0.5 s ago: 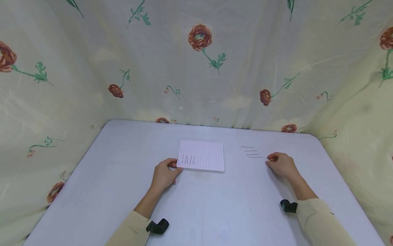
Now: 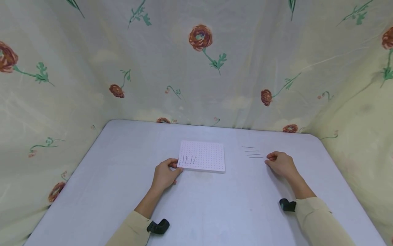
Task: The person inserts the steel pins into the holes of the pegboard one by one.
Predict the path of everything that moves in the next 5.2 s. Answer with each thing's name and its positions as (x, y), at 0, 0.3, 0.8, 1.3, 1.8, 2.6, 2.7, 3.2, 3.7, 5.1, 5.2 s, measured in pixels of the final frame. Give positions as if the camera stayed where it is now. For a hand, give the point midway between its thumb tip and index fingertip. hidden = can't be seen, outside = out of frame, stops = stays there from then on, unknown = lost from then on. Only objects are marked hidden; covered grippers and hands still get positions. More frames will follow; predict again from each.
thin steel pin: (257, 158) (257, 158) (257, 158) (253, 157) (252, 157) (261, 148) (259, 148) (257, 151) (246, 154) (210, 152) (207, 153)
right hand: (266, 158) (264, 157) (259, 155) (258, 157) (259, 155) (264, 146) (264, 146) (263, 144) (252, 144) (216, 144) (214, 145)

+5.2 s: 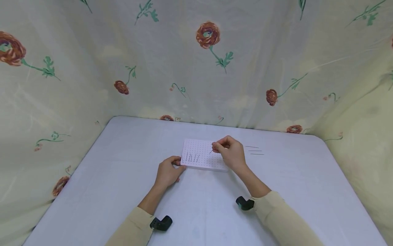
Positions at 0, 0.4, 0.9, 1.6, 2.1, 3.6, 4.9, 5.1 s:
thin steel pin: (211, 152) (205, 154) (202, 156) (200, 157) stops
right hand: (218, 143) (211, 145) (208, 148) (206, 151) (205, 152) (211, 148) (267, 146) (271, 147)

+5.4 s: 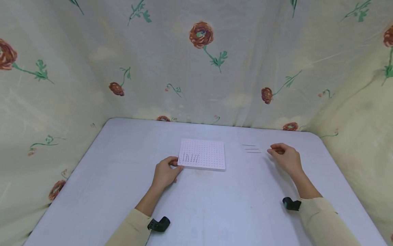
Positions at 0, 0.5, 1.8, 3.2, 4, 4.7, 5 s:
thin steel pin: (254, 152) (254, 152) (254, 152) (253, 152) (261, 146) (259, 144) (262, 148)
right hand: (269, 147) (267, 149) (262, 153) (260, 153) (265, 150) (263, 144) (265, 143)

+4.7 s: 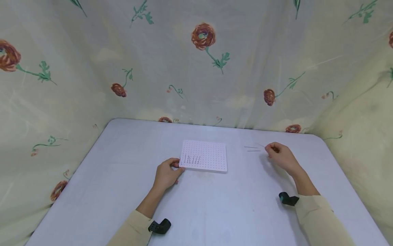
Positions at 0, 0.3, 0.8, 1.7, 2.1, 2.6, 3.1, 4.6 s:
thin steel pin: (262, 146) (264, 150) (261, 153) (239, 148) (222, 149) (208, 150) (203, 156) (201, 161)
right hand: (265, 146) (267, 145) (265, 145) (242, 137) (226, 137) (213, 142) (207, 149) (206, 157)

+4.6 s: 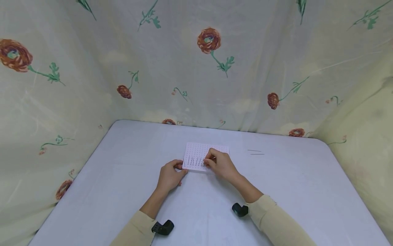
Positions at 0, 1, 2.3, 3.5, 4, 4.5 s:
thin steel pin: (257, 154) hidden (254, 154) (247, 170) (246, 176) (250, 177)
thin steel pin: (254, 150) (254, 150) (254, 150) (247, 169) (246, 176) (250, 176)
right hand: (209, 159) (241, 152) (258, 150) (252, 167) (253, 173) (260, 175)

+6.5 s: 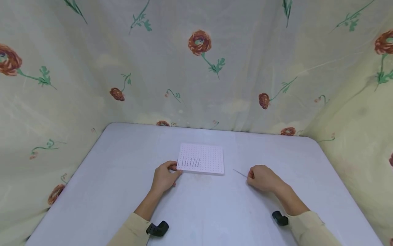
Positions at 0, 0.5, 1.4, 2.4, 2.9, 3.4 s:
thin steel pin: (241, 174) (249, 168) (245, 160) (225, 157) (206, 158) (201, 161)
right hand: (252, 176) (254, 171) (251, 156) (231, 148) (213, 150) (207, 154)

